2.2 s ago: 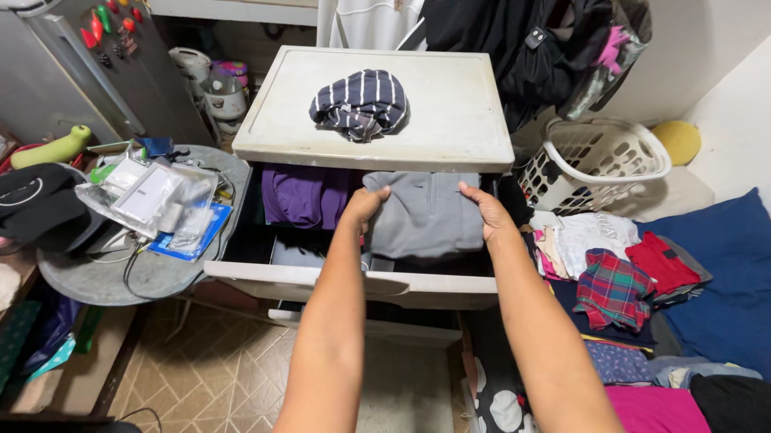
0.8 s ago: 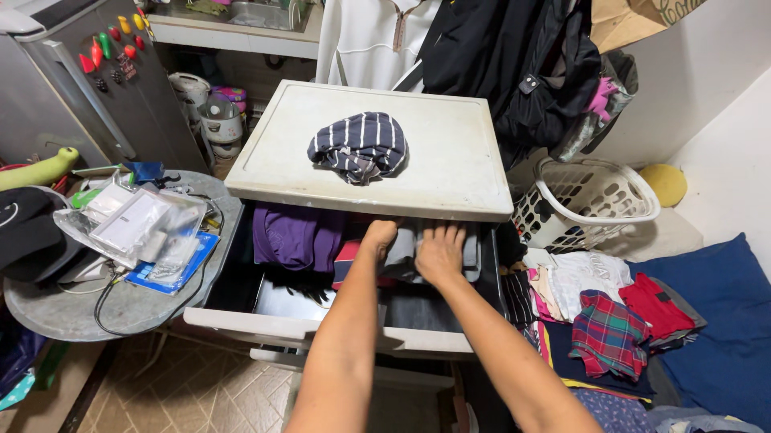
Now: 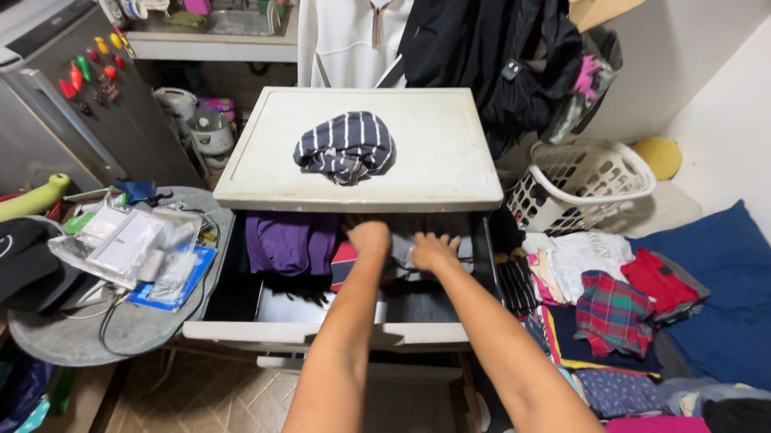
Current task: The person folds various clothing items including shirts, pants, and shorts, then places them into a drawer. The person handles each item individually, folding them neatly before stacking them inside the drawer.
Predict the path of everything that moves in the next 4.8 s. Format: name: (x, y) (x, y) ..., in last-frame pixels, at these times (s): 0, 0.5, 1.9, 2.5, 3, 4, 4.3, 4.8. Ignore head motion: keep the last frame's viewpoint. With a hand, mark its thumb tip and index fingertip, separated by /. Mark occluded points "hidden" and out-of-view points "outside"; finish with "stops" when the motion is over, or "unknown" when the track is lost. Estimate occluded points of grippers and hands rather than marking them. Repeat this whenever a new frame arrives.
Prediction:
left hand: (379, 219)/(368, 198) (402, 234)/(391, 241) (402, 202)/(398, 210) (399, 221)/(386, 217) (473, 225)/(468, 231) (714, 343)/(708, 358) (739, 370)/(734, 386) (728, 396)/(717, 404)
right hand: (410, 251)/(418, 234) (416, 248)/(427, 228) (353, 351)/(354, 339) (381, 312)/(384, 303) (472, 248)/(463, 239) (709, 348)/(694, 340) (732, 374)/(714, 368) (744, 425)/(746, 415)

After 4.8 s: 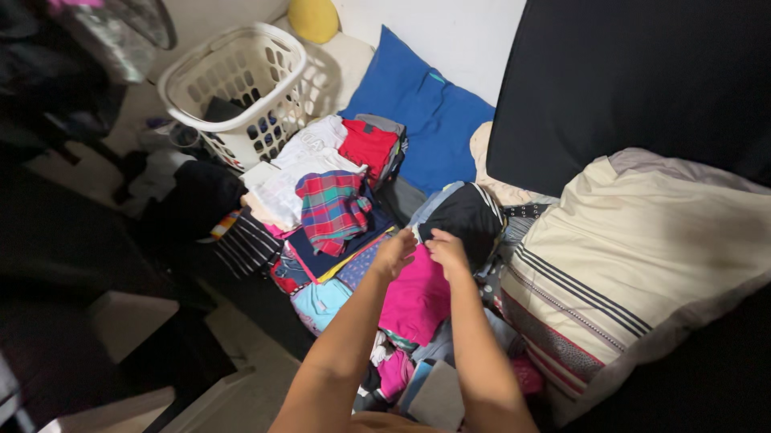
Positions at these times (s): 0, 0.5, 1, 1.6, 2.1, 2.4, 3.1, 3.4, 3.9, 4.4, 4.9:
black garment with white stripes: (464, 223) (464, 223) (456, 225) (452, 219) (452, 219) (433, 206) (364, 199) (310, 195) (68, 225) outside outside
left hand: (408, 229)/(414, 235) (419, 234)/(421, 240) (417, 236)/(420, 241) (415, 238)/(419, 244) (411, 240)/(413, 247) (411, 208)/(421, 216) (341, 182)/(344, 175) (262, 201)/(267, 192) outside outside outside
right hand: (427, 242)/(430, 230) (460, 242)/(474, 243) (457, 242)/(484, 248) (455, 226)/(452, 231) (455, 221)/(448, 219) (445, 208)/(437, 204) (411, 186)/(374, 187) (336, 171)/(322, 164) (110, 195)/(86, 189) outside outside

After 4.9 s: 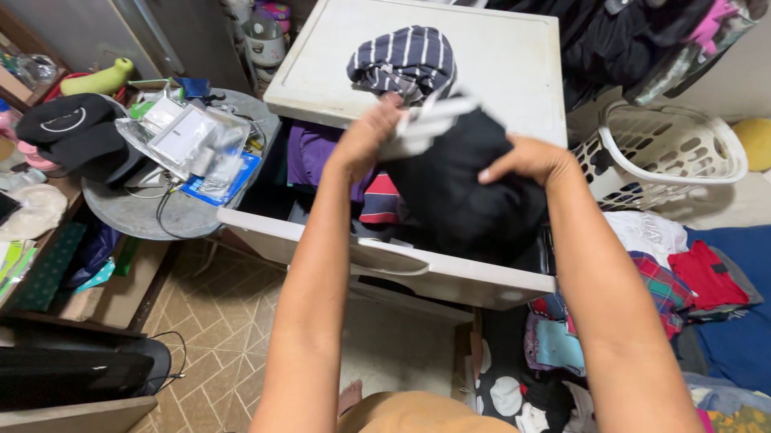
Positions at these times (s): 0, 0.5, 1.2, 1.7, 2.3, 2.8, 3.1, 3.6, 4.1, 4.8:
black garment with white stripes: (464, 168) (434, 229) (432, 245) (442, 239) (447, 242) (441, 234) stops
yellow and olive floral shorts: (737, 422) (737, 422) (737, 422) (737, 422) (737, 422) (737, 422) (737, 422) (737, 422) (737, 422) outside
left hand: (399, 107)/(398, 95) (411, 224)/(408, 224) (390, 242)/(380, 237) (426, 227)/(422, 215) (421, 236)/(421, 229) (462, 202)/(459, 203) (565, 185)/(555, 181) (662, 258)/(665, 247) (708, 358)/(709, 351) (722, 428)/(722, 412)
right hand: (485, 178)/(467, 152) (475, 243)/(467, 218) (468, 244)/(463, 237) (474, 209)/(479, 209) (468, 242)/(460, 232) (484, 208)/(483, 204) (568, 193)/(563, 171) (672, 270)/(683, 244) (718, 371)/(728, 357) outside

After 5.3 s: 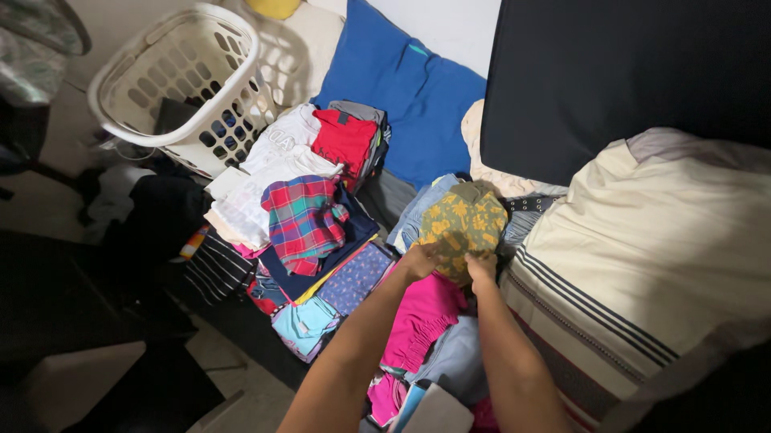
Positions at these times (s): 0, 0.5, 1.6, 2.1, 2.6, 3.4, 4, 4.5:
yellow and olive floral shorts: (463, 229) (457, 228) (353, 208) (148, 245) outside outside outside outside
left hand: (440, 259)/(436, 243) (433, 260)/(432, 246) (296, 196)/(326, 188) (101, 248)/(74, 216) outside outside outside outside
right hand: (465, 248)/(489, 247) (462, 234)/(466, 232) (356, 194)/(349, 178) (195, 235)/(148, 234) outside outside outside outside

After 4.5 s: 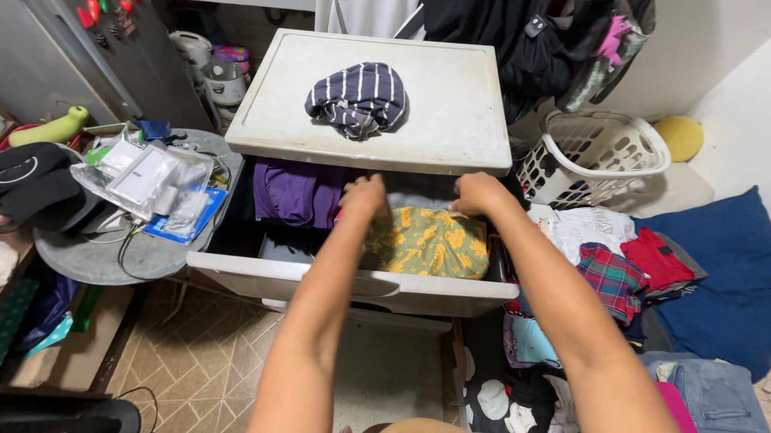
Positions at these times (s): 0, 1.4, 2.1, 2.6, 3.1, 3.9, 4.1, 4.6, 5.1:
yellow and olive floral shorts: (426, 244) (417, 247) (414, 243) (393, 237) (393, 237) (393, 237) (393, 237) (412, 251) (408, 251)
left hand: (385, 221)/(377, 187) (429, 223)/(408, 196) (398, 186)/(380, 178) (386, 188)/(370, 178) (405, 168)/(399, 151) (399, 174)/(388, 154) (399, 181)/(388, 158) (398, 179)/(397, 171) (411, 198)/(407, 191)
right hand: (451, 213)/(459, 199) (446, 237)/(445, 209) (416, 220)/(417, 186) (404, 192)/(415, 190) (403, 196)/(416, 196) (419, 222)/(433, 224) (421, 219)/(430, 220) (407, 227)/(417, 218) (404, 205)/(419, 189)

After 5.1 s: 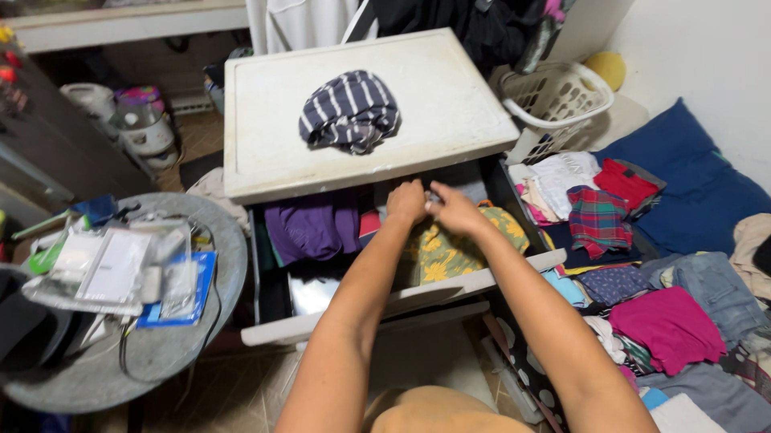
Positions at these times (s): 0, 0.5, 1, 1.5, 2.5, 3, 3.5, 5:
left hand: (426, 194)/(418, 188) (365, 169)/(371, 168) (345, 160)/(341, 158) (351, 157)/(351, 154) (418, 161)/(430, 181) (473, 169)/(480, 180) (511, 185)/(515, 194) (539, 168)/(518, 156)
right hand: (428, 203)/(433, 183) (420, 148)/(403, 156) (418, 144)/(404, 148) (425, 140)/(410, 145) (468, 166)/(456, 174) (512, 174)/(496, 175) (535, 180)/(520, 177) (559, 166)/(535, 162)

